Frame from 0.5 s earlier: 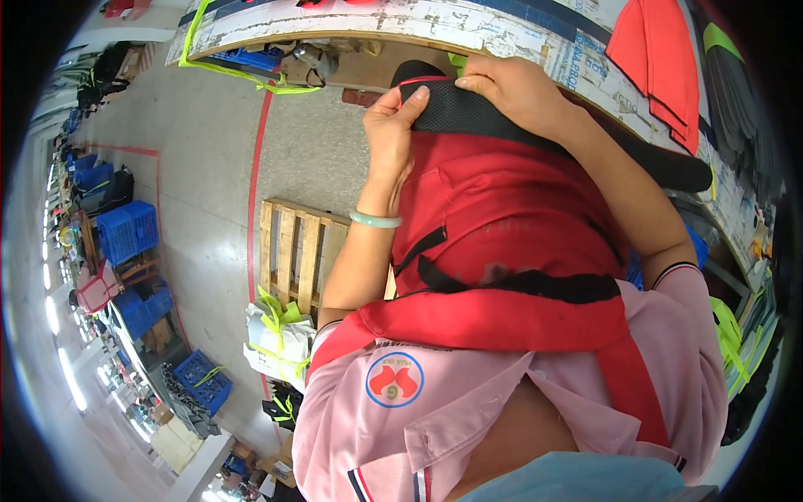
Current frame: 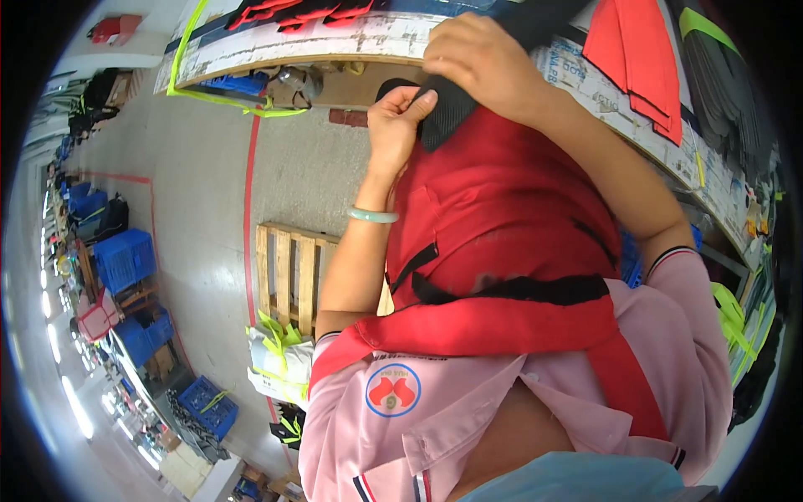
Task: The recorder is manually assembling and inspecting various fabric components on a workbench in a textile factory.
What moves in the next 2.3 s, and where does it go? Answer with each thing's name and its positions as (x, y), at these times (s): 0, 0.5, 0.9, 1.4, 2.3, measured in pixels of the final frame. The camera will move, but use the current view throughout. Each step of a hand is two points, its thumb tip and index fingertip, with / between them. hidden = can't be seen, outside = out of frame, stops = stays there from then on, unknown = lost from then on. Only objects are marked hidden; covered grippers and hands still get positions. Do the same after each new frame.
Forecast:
black padded fabric strap with red lining: (527, 28) (493, 20) (489, 65) (487, 33) outside
left hand: (440, 98)/(438, 95) (472, 85)/(470, 107) (512, 25)/outside outside outside
right hand: (442, 66)/(442, 64) (505, 100)/(496, 85) (508, 131)/(500, 117) (518, 134)/(511, 122) (452, 134)/(430, 109)

